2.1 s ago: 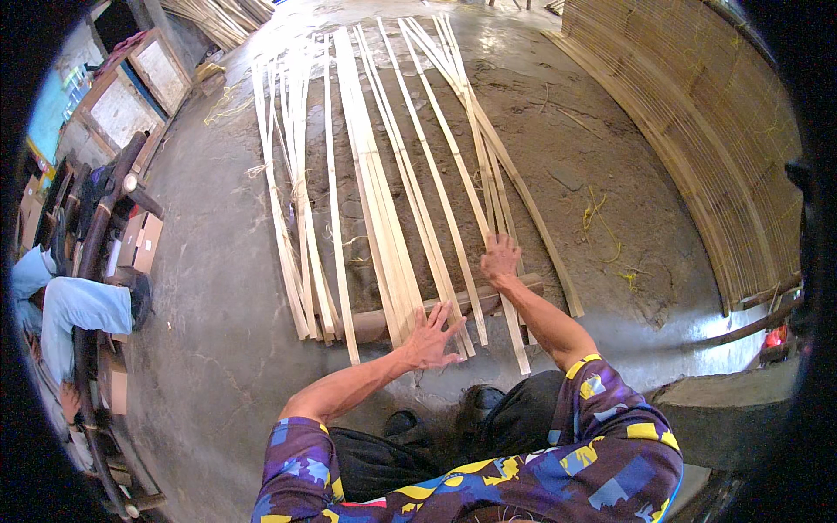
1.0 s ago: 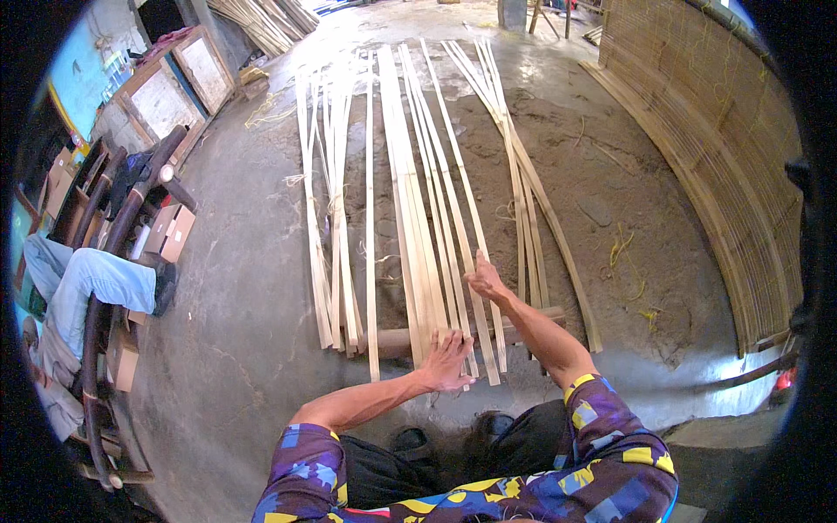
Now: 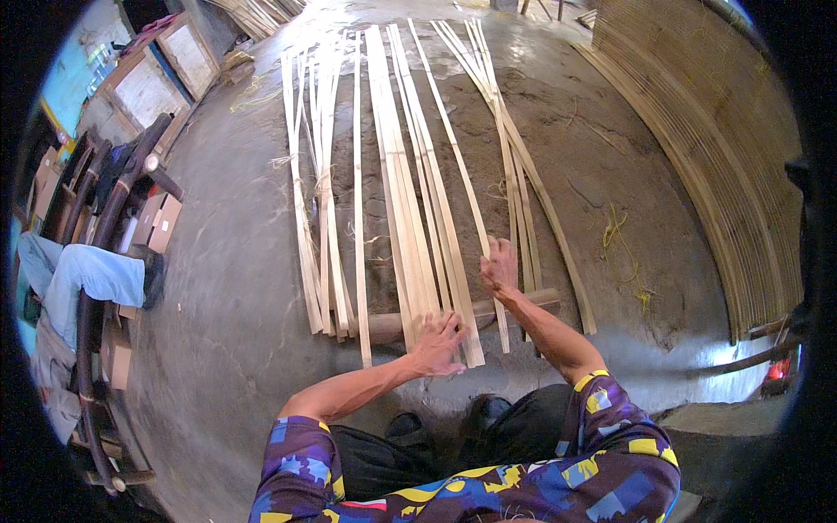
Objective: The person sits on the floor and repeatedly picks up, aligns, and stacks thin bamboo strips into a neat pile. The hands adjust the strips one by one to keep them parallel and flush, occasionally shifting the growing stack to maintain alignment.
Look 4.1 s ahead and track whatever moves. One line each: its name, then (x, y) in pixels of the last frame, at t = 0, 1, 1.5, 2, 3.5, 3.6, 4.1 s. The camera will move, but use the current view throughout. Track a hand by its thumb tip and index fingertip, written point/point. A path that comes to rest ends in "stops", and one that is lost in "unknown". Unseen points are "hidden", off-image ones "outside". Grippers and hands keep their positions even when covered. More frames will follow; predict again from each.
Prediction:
thin bamboo strip: (358, 199) (358, 199) (358, 199) (358, 199) (360, 207) (362, 207) (376, 213)
left hand: (462, 370)/(467, 328) (459, 366)/(467, 323) (459, 359)/(452, 310) (468, 358)/(455, 308) (368, 304)/(356, 285) (371, 299)/(362, 283) (389, 292)/(389, 279)
right hand: (480, 256)/(489, 242) (476, 276)/(479, 264) (461, 291)/(459, 278) (466, 293)/(464, 273) (441, 307)/(448, 294) (440, 305)/(449, 293) (416, 284)/(421, 275)

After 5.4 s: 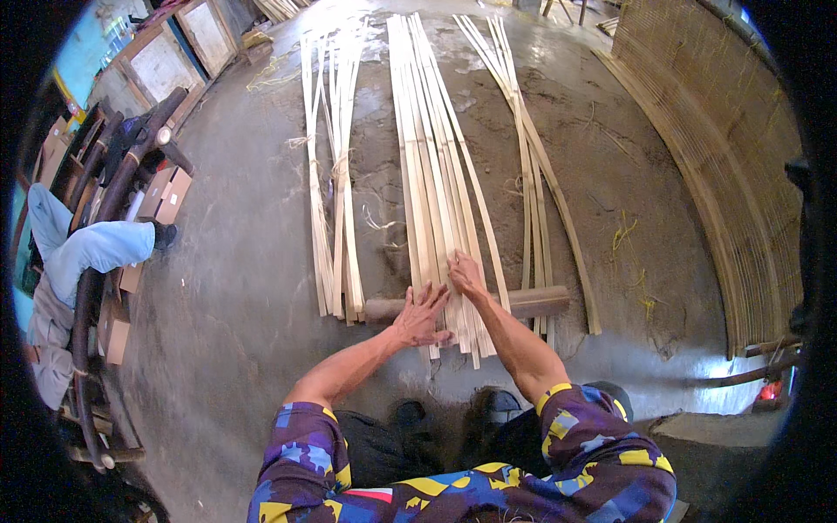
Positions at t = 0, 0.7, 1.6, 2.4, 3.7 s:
thin bamboo strip: (463, 190) (468, 174) (494, 186) (494, 186) (474, 189)
thin bamboo strip: (477, 187) hidden (492, 187) (512, 185) (506, 176)
left hand: (450, 335)/(447, 294) (445, 338)/(448, 300) (481, 350)/(489, 309) (480, 350)/(486, 306) (476, 347)/(480, 306)
right hand: (447, 262)/(453, 256) (463, 194)/(474, 179) (489, 267)/(501, 255) (524, 260)/(528, 265) (475, 277)/(485, 258)

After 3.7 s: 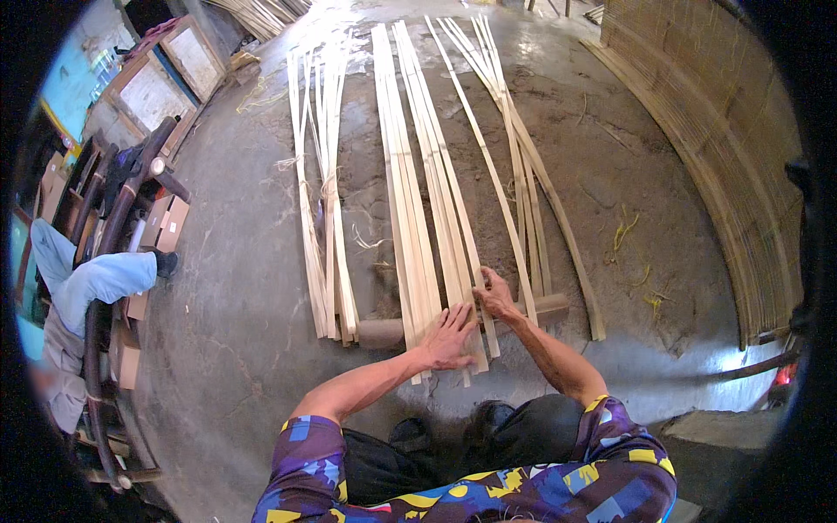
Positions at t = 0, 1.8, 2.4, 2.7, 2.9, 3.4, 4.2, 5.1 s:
left hand: (474, 361)/(476, 319) (460, 349)/(462, 307) (449, 348)/(439, 299) (450, 352)/(436, 302) (450, 349)/(437, 301) (441, 345)/(425, 302) (449, 338)/(441, 307) (467, 365)/(464, 320)
right hand: (471, 289)/(480, 268) (445, 283)/(455, 266) (436, 292)/(447, 274) (437, 289)/(448, 262) (443, 299)/(451, 271) (446, 306)/(450, 287) (448, 300)/(460, 280) (458, 284)/(462, 290)

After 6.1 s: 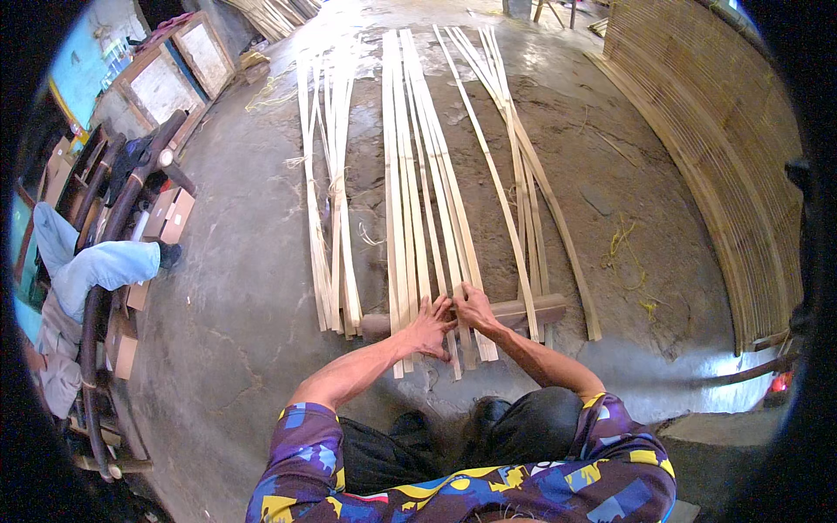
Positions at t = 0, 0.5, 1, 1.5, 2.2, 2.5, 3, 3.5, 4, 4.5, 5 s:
thin bamboo strip: (498, 187) (498, 187) (498, 187) (498, 187) (476, 194) (464, 192) (472, 190) (450, 194) (444, 199) (455, 203) (455, 203)
left hand: (448, 364)/(457, 319) (449, 335)/(449, 294) (459, 312)/(447, 287) (450, 314)/(441, 282) (473, 340)/(470, 298) (479, 344)/(478, 301) (477, 345)/(479, 306) (474, 346)/(474, 303) (456, 333)/(453, 297) (437, 320)/(441, 289) (465, 332)/(450, 288)
right hand: (455, 298)/(462, 283) (473, 294)/(477, 282) (464, 299)/(472, 293) (464, 303)/(472, 296) (492, 287)/(499, 269) (475, 270)/(481, 252) (481, 270)/(489, 255) (461, 268)/(468, 253) (445, 279)/(452, 267) (444, 290)/(452, 278) (464, 304)/(464, 284)

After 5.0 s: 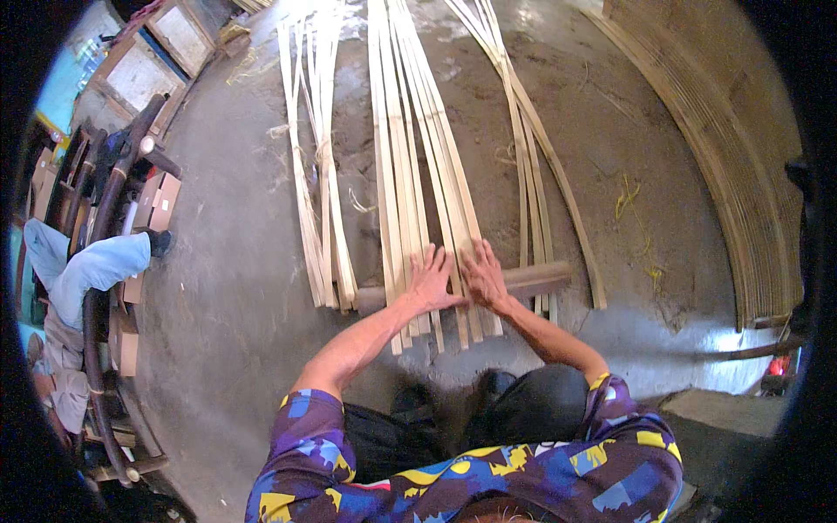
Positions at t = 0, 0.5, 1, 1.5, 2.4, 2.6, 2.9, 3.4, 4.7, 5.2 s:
thin bamboo strip: (381, 174) (381, 174) (381, 174) (381, 174) (381, 174) (381, 174) (381, 174) (381, 174) (387, 175) (413, 142)
thin bamboo strip: (417, 174) (414, 164) (426, 156) (480, 145) (464, 160) (467, 158) (482, 152) (473, 153) stops
left hand: (465, 301)/(448, 253) (425, 274)/(419, 247) (437, 284)/(429, 254) (470, 321)/(475, 280) unknown
right hand: (463, 271)/(463, 249) (437, 281)/(438, 269) (444, 233)/(448, 211) (512, 242)/(514, 223) (487, 255)/(490, 236) (487, 253)/(492, 236) (499, 249)/(503, 233) (453, 281)/(460, 260) (425, 297)/(416, 288) (429, 225)/(432, 207)

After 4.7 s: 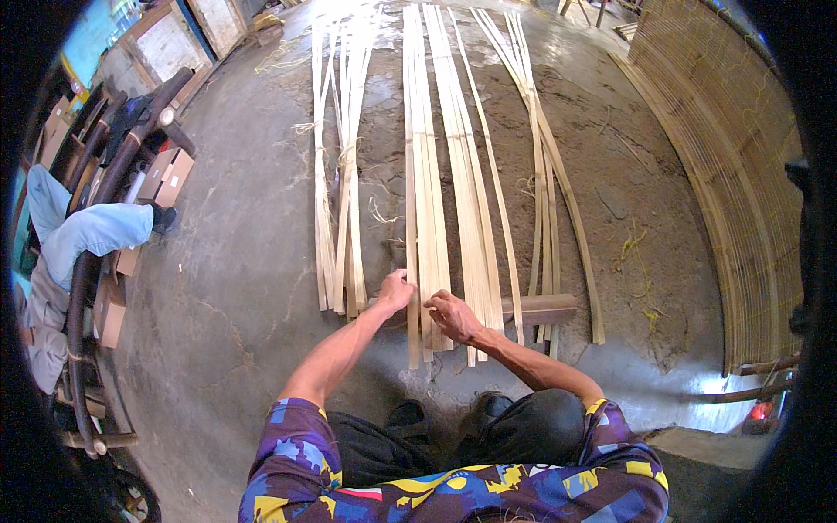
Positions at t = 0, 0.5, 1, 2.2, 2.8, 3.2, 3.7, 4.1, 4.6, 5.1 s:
thin bamboo strip: (411, 190) (446, 162) (464, 184) (502, 171) (491, 182) (491, 184) hidden hidden hidden hidden
thin bamboo strip: (497, 180) (497, 180) (497, 180) (497, 180) (497, 180) (503, 183) (518, 173) (511, 179) stops
left hand: (412, 284)/(410, 275) (448, 306)/(444, 274) (452, 343)/(456, 293) (477, 353)/(489, 312) (475, 353)/(488, 311) (478, 353)/(493, 313) (481, 349)/(495, 310) (421, 279)/(408, 266) (428, 283)/(406, 257) (466, 355)/(477, 312)
right hand: (434, 314)/(426, 305) (452, 244)/(455, 228) (463, 279)/(460, 277) (507, 241)/(512, 218) (497, 275)/(500, 257) (501, 271)/(510, 253) (521, 265)/(530, 250) (523, 277)/(527, 259) (492, 289)/(493, 269) (479, 284)/(492, 261)

